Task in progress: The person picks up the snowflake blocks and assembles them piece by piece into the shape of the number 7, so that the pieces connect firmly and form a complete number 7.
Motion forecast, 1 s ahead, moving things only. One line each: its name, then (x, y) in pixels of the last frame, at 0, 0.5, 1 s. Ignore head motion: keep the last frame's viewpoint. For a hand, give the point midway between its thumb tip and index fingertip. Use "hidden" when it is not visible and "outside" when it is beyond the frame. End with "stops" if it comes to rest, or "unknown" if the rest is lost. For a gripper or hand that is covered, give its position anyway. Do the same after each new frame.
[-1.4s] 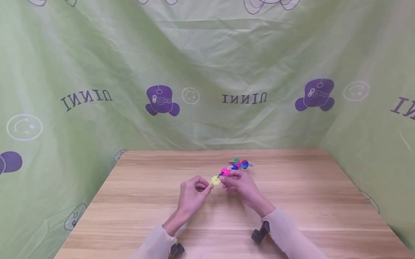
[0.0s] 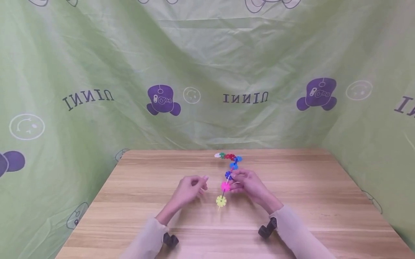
multicolored snowflake block assembly: (229, 176) (222, 185) (221, 188)
left hand: (207, 182) (197, 166) (200, 170)
right hand: (231, 178) (224, 188) (223, 190)

